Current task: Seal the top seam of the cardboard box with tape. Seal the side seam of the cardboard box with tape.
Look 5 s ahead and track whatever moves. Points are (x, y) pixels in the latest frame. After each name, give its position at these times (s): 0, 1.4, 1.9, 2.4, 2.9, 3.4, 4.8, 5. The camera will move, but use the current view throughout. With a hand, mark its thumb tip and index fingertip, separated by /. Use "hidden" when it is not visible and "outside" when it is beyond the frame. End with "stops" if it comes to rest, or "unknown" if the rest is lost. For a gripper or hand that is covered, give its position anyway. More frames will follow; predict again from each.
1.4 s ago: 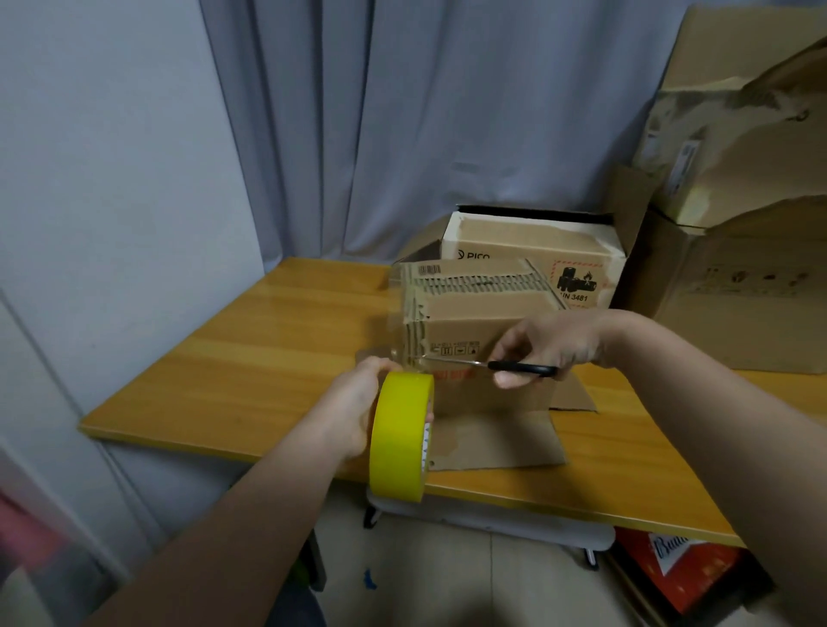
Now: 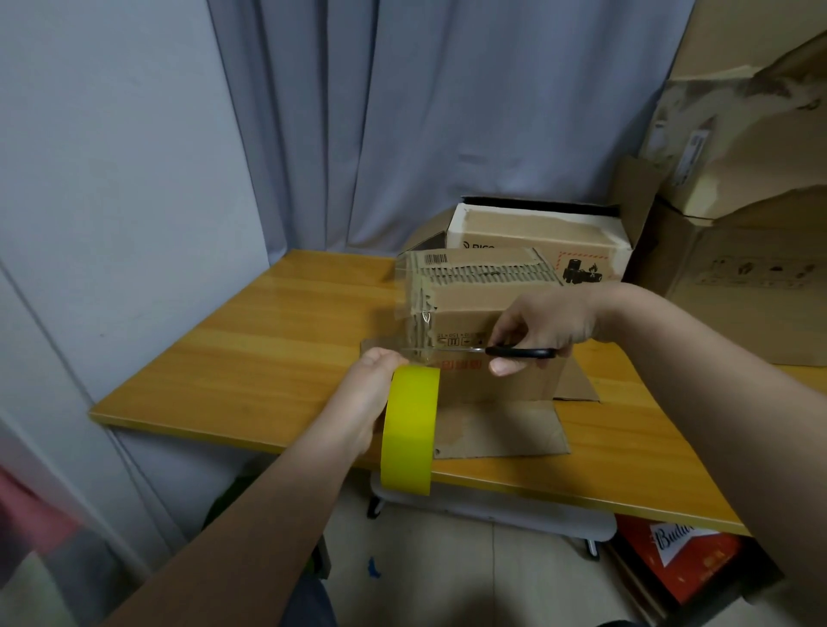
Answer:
small brown cardboard box: (481, 323) (481, 323) (481, 323) (481, 323) (481, 323) (481, 323) (445, 342) (450, 342)
yellow tape roll: (410, 429) (425, 455) (594, 447) (642, 440) (651, 409) (642, 378) (643, 392) (643, 392)
black-handled scissors: (494, 350) (520, 402) (687, 429) (706, 439) stops
left hand: (404, 354)/(411, 360) (411, 382)/(419, 391) (589, 374)/(606, 385) (670, 400)/(662, 380) (672, 389)/(669, 364) (707, 394)/(715, 368) (427, 354)/(457, 322) (450, 352)/(475, 318)
right hand: (484, 366)/(483, 364) (509, 429)/(508, 407) (697, 447)/(710, 429) (659, 375)/(662, 377) (680, 343)/(693, 319) (715, 377)/(713, 382) (493, 296)/(474, 288) (505, 300)/(497, 292)

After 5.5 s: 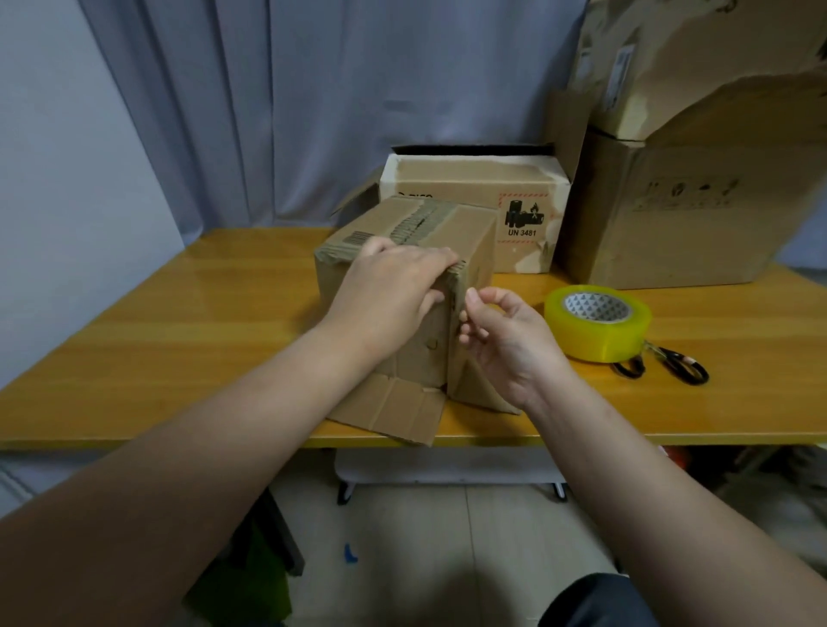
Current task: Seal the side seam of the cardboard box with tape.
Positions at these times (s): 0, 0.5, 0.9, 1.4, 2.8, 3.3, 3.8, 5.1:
small brown cardboard box: (411, 295) (408, 295) (397, 292) (411, 296) (404, 293) (348, 293) (334, 301) (457, 300)
yellow tape roll: (597, 322) (597, 322) (597, 322) (597, 322) (597, 322) (597, 322) (597, 322) (637, 167)
left hand: (441, 286)/(456, 244) (430, 286)/(447, 237) (306, 265)/(341, 240) (348, 271)/(354, 238) (355, 266)/(371, 238) (327, 294)/(321, 262) (276, 257)/(263, 225) (471, 293)/(447, 258)
right hand: (462, 290)/(473, 290) (449, 290)/(447, 241) (441, 303)/(438, 251) (471, 267)/(468, 237) (449, 252)/(430, 242) (410, 232)/(413, 226) (321, 287)/(347, 261) (679, 124)/(638, 139)

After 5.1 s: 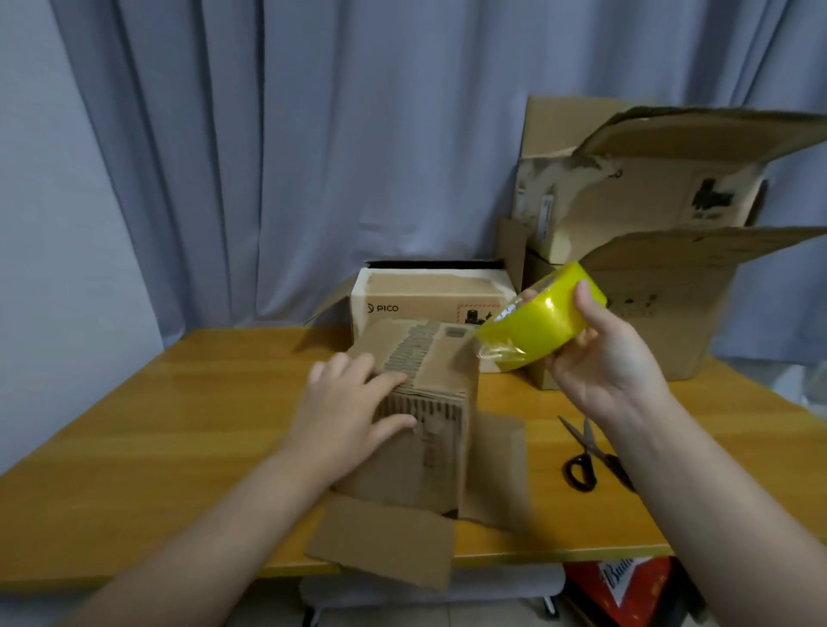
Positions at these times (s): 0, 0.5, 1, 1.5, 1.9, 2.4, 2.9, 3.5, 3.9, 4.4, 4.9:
yellow tape roll: (541, 317) (523, 323) (514, 340) (459, 317) (418, 337) (402, 338) (401, 343) (407, 337) (403, 335) (507, 327) (546, 395)
left hand: (419, 414)/(402, 377) (482, 330)/(476, 362) (432, 314)/(438, 332) (291, 313)/(301, 324) (286, 369)/(299, 370) (289, 403)/(302, 401) (338, 425)/(348, 443) (338, 428)/(342, 402) (363, 408)/(367, 361) (347, 397)/(350, 367) (363, 396)/(368, 367)
right hand: (571, 282)/(545, 288) (537, 274)/(516, 284) (523, 357)/(573, 318) (473, 275)/(433, 252) (412, 300)/(397, 315) (365, 317)/(373, 338) (361, 324)/(366, 343) (369, 327)/(364, 345) (380, 322)/(344, 319) (509, 302)/(458, 281) (541, 368)/(492, 349)

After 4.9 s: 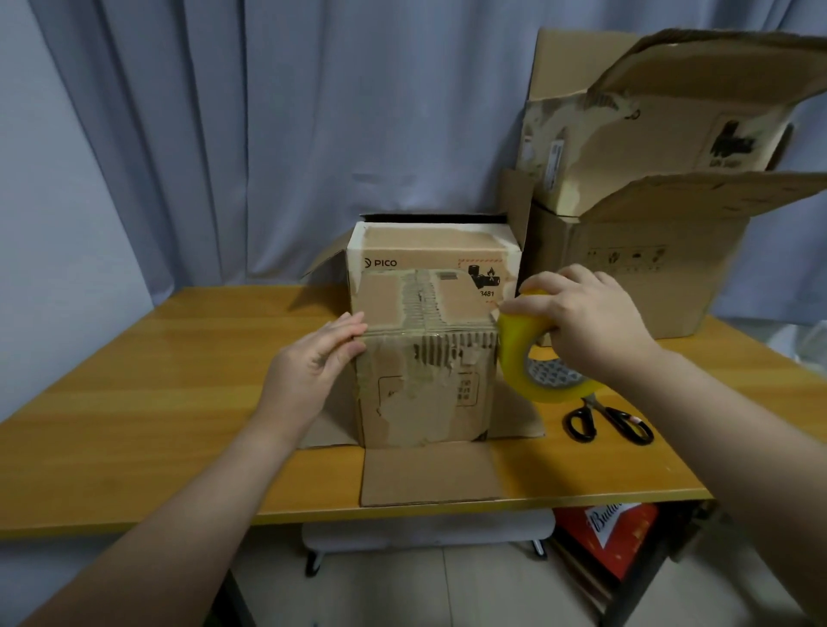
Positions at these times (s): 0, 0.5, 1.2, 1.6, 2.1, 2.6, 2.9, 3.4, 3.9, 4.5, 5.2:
small brown cardboard box: (424, 362) (424, 362) (348, 352) (324, 354) (338, 364) (391, 378) (422, 360) (433, 353) (441, 349) stops
yellow tape roll: (553, 346) (547, 360) (360, 425) (294, 433) (241, 453) (226, 458) (310, 400) (336, 452) (355, 430) (360, 430) (365, 425)
black-handled scissors: (601, 415) (601, 415) (601, 415) (601, 415) (601, 415) (601, 415) (601, 415) (601, 415) (601, 415) (601, 415) (609, 379)
left hand: (363, 348)/(368, 318) (485, 347)/(482, 294) (279, 355)/(297, 337) (289, 356)/(265, 343) (256, 365)/(254, 348) (223, 387)/(257, 357) (323, 340)/(325, 314) (353, 369)/(342, 370) (359, 359)/(345, 353) (379, 360)/(363, 364) (382, 356)/(345, 354)
right hand: (547, 320)/(497, 301) (561, 337)/(512, 312) (317, 385)/(323, 328) (323, 327)/(304, 311) (287, 349)/(279, 313) (305, 365)/(335, 337) (362, 328)/(356, 303) (364, 310)/(364, 295) (354, 354)/(382, 311) (452, 334)/(457, 304) (589, 381)/(622, 366)

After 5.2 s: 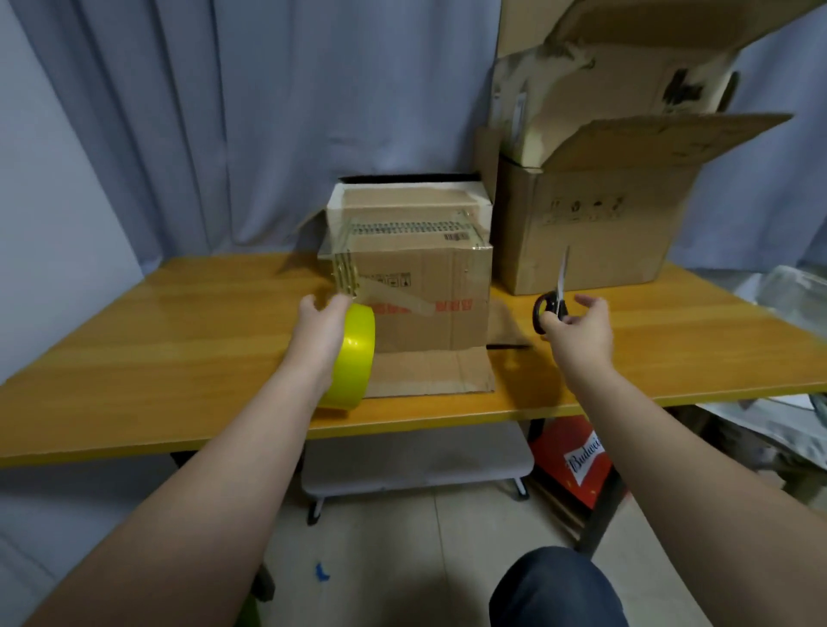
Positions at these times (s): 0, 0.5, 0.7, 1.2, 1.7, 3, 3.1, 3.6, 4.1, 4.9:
yellow tape roll: (346, 356) (325, 357) (317, 355) (305, 361) (308, 367) (300, 374) (294, 380) (382, 353) (398, 359) (350, 319)
black-handled scissors: (556, 300) (329, 228) (332, 257) (342, 227) (418, 312) (390, 332) (398, 343) (571, 362) (569, 322) (569, 322)
left hand: (357, 291)/(326, 297) (340, 299)/(342, 316) (328, 302)/(332, 317) (322, 306)/(321, 319) (332, 300)/(327, 304) (309, 305)/(312, 309) (297, 309)/(303, 313) (371, 292)/(375, 297) (394, 303)/(395, 304) (369, 304)/(313, 238)
right hand: (544, 309)/(575, 296) (346, 246)/(346, 214) (342, 274)/(344, 238) (330, 262)/(343, 225) (387, 325)/(420, 336) (365, 349)/(378, 342) (379, 365)/(394, 344) (562, 380)/(596, 372) (410, 300)/(428, 274) (372, 276)/(361, 264)

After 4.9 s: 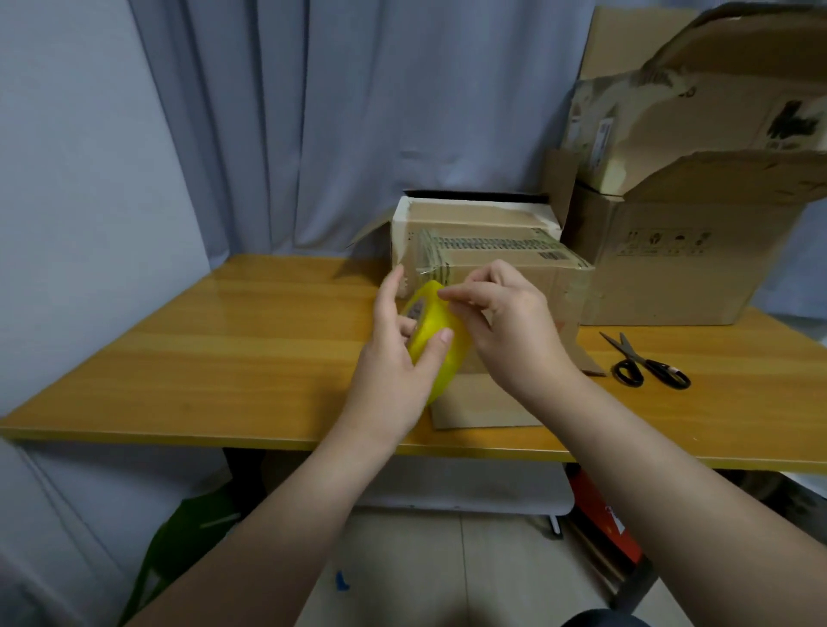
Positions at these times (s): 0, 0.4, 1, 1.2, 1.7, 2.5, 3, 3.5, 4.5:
small brown cardboard box: (507, 305) (507, 305) (448, 304) (451, 308) (450, 318) (451, 320) (448, 320) (453, 294) (323, 166)
yellow tape roll: (433, 343) (295, 328) (271, 362) stops
left hand: (447, 327)/(400, 256) (344, 344)/(336, 293) (347, 271)/(343, 258) (356, 237)/(371, 230) (364, 275)/(394, 265) (443, 275)/(451, 277) (432, 296)/(436, 270) (395, 247)/(401, 256) (274, 203)/(247, 166)
right hand: (452, 299)/(441, 286) (392, 289)/(400, 284) (422, 297)/(423, 290) (466, 284)/(445, 294) (480, 343)/(480, 283) (497, 273)/(467, 275) (482, 298)/(471, 281) (491, 260)/(482, 267) (397, 218)/(405, 155)

